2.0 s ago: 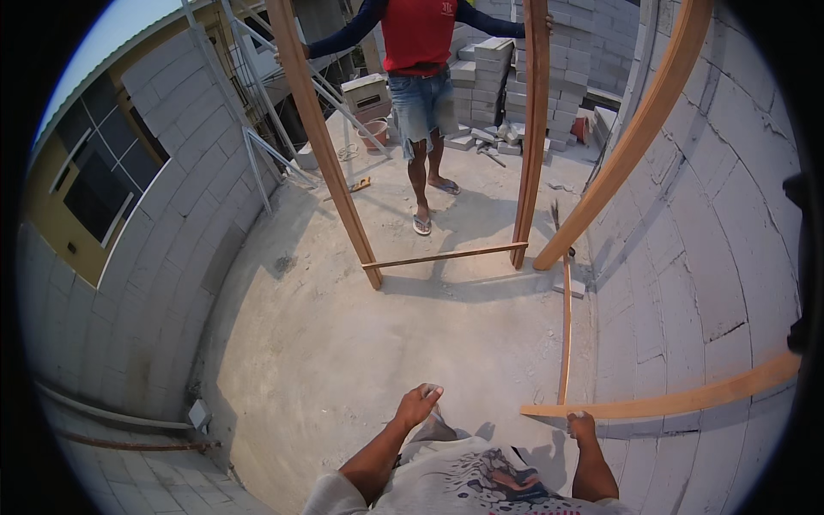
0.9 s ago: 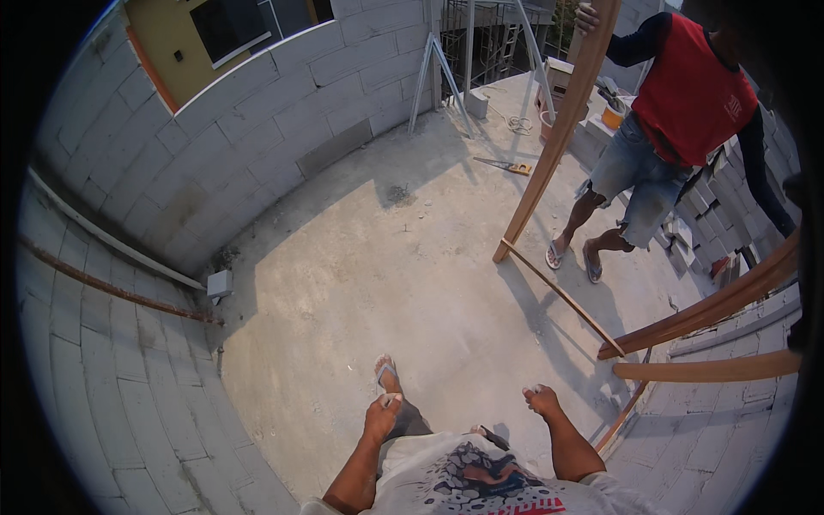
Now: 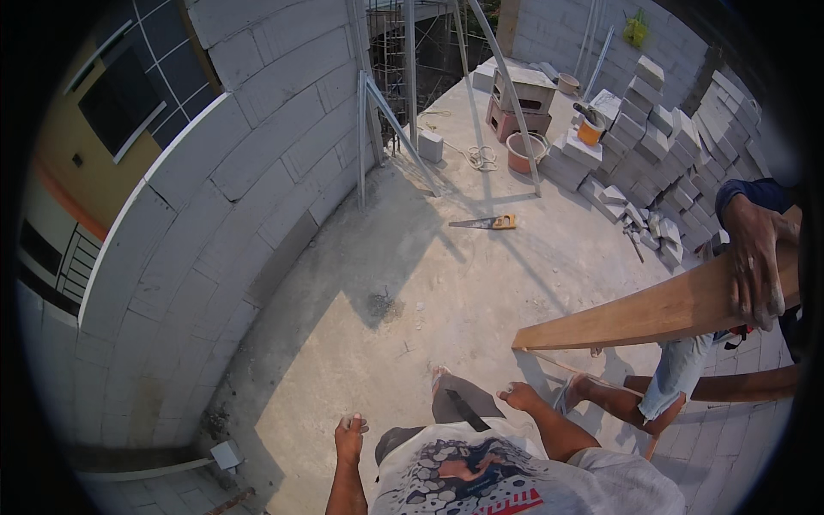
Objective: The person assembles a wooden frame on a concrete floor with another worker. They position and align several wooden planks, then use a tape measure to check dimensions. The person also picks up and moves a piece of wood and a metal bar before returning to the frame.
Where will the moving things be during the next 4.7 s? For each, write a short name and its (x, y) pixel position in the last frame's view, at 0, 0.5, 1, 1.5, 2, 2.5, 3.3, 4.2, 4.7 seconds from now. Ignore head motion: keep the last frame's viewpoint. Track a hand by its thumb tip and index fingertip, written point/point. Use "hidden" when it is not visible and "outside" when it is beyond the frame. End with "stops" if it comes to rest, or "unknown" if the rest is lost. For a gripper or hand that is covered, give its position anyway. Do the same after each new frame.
left hand: (357, 415)/(361, 418) (326, 265)/(328, 272) (353, 164)/(355, 176) (359, 182)/(354, 190) (481, 162)/(476, 170) (488, 174)/(483, 178) (479, 184)/(475, 190) (489, 246)/(484, 245) (476, 311)/(483, 310)
right hand: (497, 392)/(510, 388) (470, 282)/(489, 293) (408, 365)/(414, 385) (444, 274)/(453, 294) (492, 303)/(490, 328) (366, 260)/(353, 272) (374, 252)/(361, 262) (364, 311)/(350, 317) (341, 365)/(332, 360)

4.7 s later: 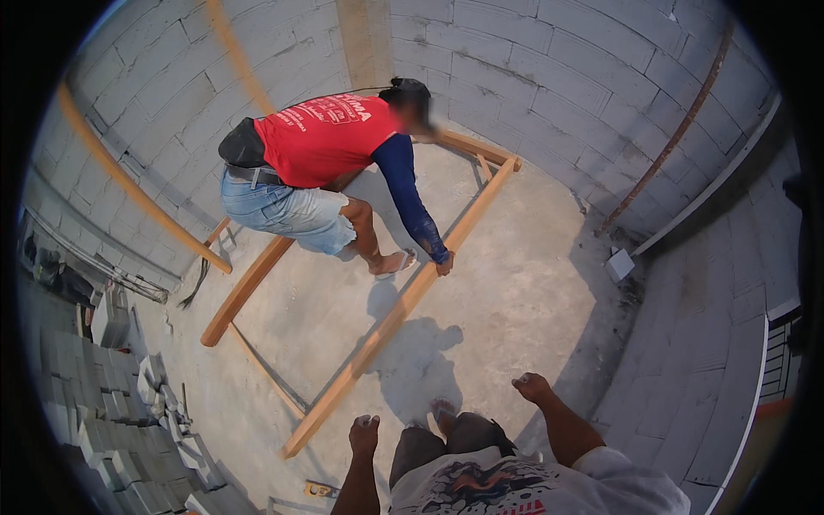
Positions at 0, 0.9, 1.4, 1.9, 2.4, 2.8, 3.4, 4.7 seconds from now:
left hand: (376, 419)/(367, 418) (364, 381)/(351, 384) (415, 368)/(394, 363) (405, 336)/(388, 321) (404, 336)/(391, 328) (401, 334)/(394, 329) (400, 333)/(395, 330) (436, 370)/(432, 366)
right hand: (512, 382)/(520, 386) (520, 354)/(529, 359) (495, 284)/(497, 278) (461, 275)/(454, 262) (450, 260)/(445, 256) (455, 261)/(448, 257) (456, 260)/(450, 256) (500, 300)/(493, 296)

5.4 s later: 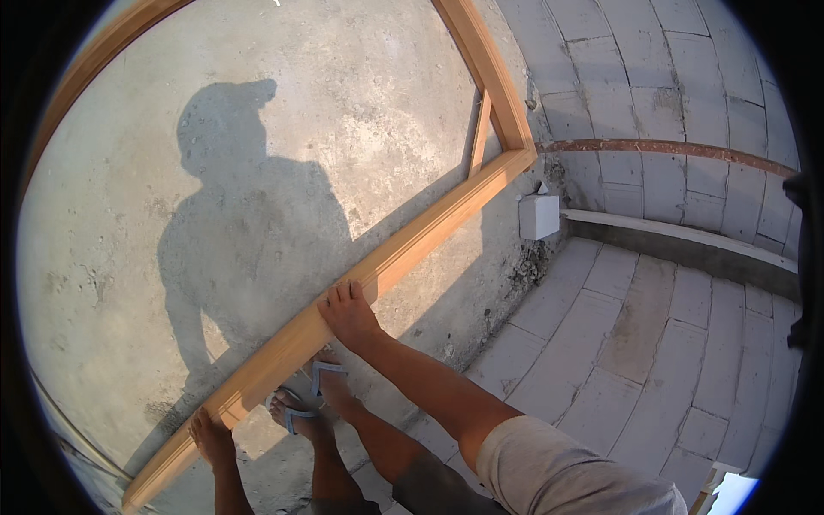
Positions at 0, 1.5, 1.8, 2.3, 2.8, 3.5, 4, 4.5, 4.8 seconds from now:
reddish-brown wooden door frame: (315, 328) (362, 292) (344, 329) (398, 388) (346, 420) (374, 430) (445, 391) (458, 341) (462, 351)
left hand: (217, 426)/(202, 412) (289, 371)/(270, 341) (283, 367)/(264, 346) (325, 414)/(301, 394) (279, 450)/(256, 438) (295, 461)/(275, 457) (295, 466)/(265, 453) (281, 438)/(263, 423) (213, 297)/(196, 285)
right hand: (337, 315)/(331, 298) (313, 318)/(310, 313) (308, 315)/(307, 313) (351, 383)/(349, 378) (311, 421)/(304, 407) (338, 434)/(329, 423) (381, 377)/(393, 377) (384, 358)/(391, 359) (379, 354)/(389, 356)

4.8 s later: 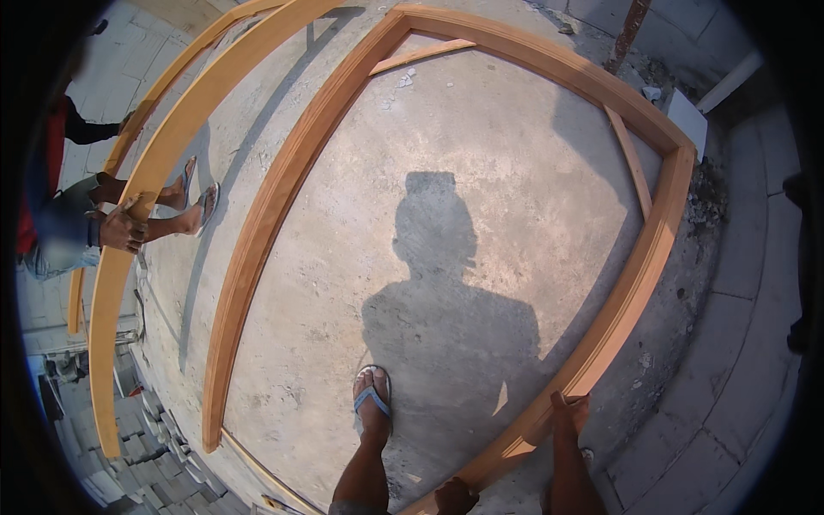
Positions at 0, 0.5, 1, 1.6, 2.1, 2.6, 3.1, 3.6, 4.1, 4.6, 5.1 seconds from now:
reddish-brown wooden door frame: (554, 406) (290, 182) stops
light yellow wooden door frame: (152, 174) (152, 174) (152, 174) (152, 174) (152, 174) (152, 174) (152, 174) (152, 174) (280, 124) (292, 158) (291, 206)
left hand: (382, 383)/(371, 376) (477, 476)/(458, 464) (296, 429)/(295, 416) (166, 397)/(183, 403) (165, 367)/(185, 388) (144, 161)/(167, 191) (145, 125)/(154, 147) (300, 90)/(281, 109) (303, 118)/(289, 147) (305, 108)/(294, 138) (311, 102)/(303, 134)
right hand: (554, 394)/(573, 392) (562, 476)/(583, 463) (454, 498)/(522, 458) (445, 499)/(627, 429) outside outside outside (378, 6)/(392, 1) (340, 30)/(343, 17) (354, 32)/(357, 19) (366, 33)/(366, 20)

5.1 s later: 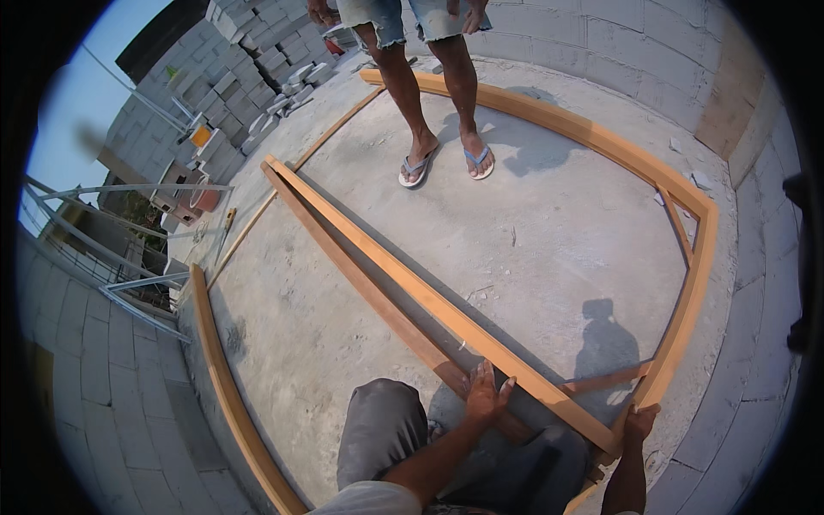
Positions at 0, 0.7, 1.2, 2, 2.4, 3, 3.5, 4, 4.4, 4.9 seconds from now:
reddish-brown wooden door frame: (238, 418) (238, 418) (422, 347) (221, 370) (237, 393) stops
light yellow wooden door frame: (444, 313) (376, 231) stops
left hand: (512, 381)/(485, 362) (510, 384)/(481, 360) (500, 390)/(479, 360) (487, 422)/(493, 396) (438, 423)/(432, 401) (174, 363)/(187, 377) (171, 295)/(183, 310) (168, 271)/(174, 283) (173, 213)/(174, 222) (207, 149)/(207, 154)
right hand: (634, 406)/(653, 406) (604, 470)/(620, 480) (573, 476)/(588, 486) (586, 474)/(593, 482) (549, 405)/(563, 404) (442, 340)/(480, 339) (267, 155)/(289, 155) (259, 190)/(271, 190) (234, 203)/(241, 214) (229, 138)/(238, 146)

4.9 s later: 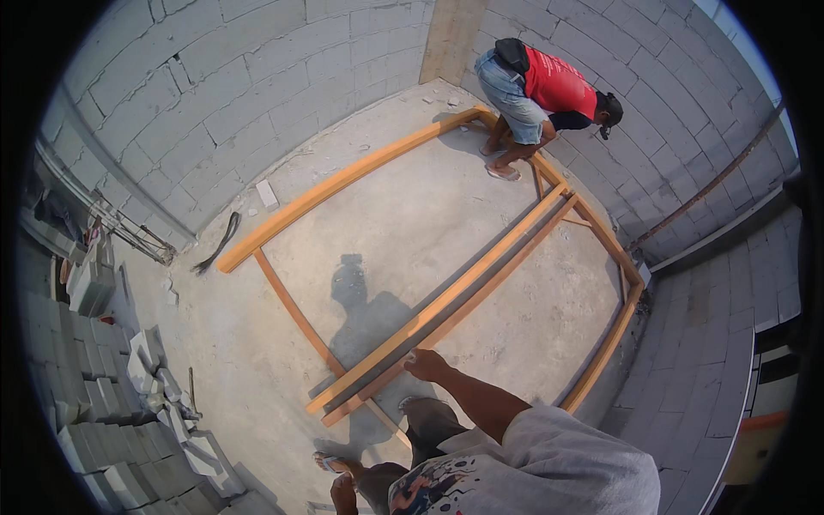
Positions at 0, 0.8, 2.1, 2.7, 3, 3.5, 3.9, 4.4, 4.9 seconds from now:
reddish-brown wooden door frame: (599, 363) (599, 363) (599, 363) (599, 363) (599, 363) (516, 451) (516, 443) (517, 448) (538, 428)
left hand: (345, 474)/(350, 477) (283, 426)/(278, 422) (291, 350)/(286, 339) (345, 452)/(335, 434) (330, 432)/(318, 412) (330, 424)/(318, 409) (327, 425)/(318, 415) (328, 428)/(319, 418) (339, 414)/(329, 400)
right hand: (406, 370)/(413, 360) (382, 478)/(389, 481) (354, 466)/(358, 470) (385, 514)/(383, 514) (351, 485)/(345, 483) (335, 469)/(326, 470) (332, 464)/(324, 465) (328, 460)/(320, 462) (325, 461)/(319, 462)

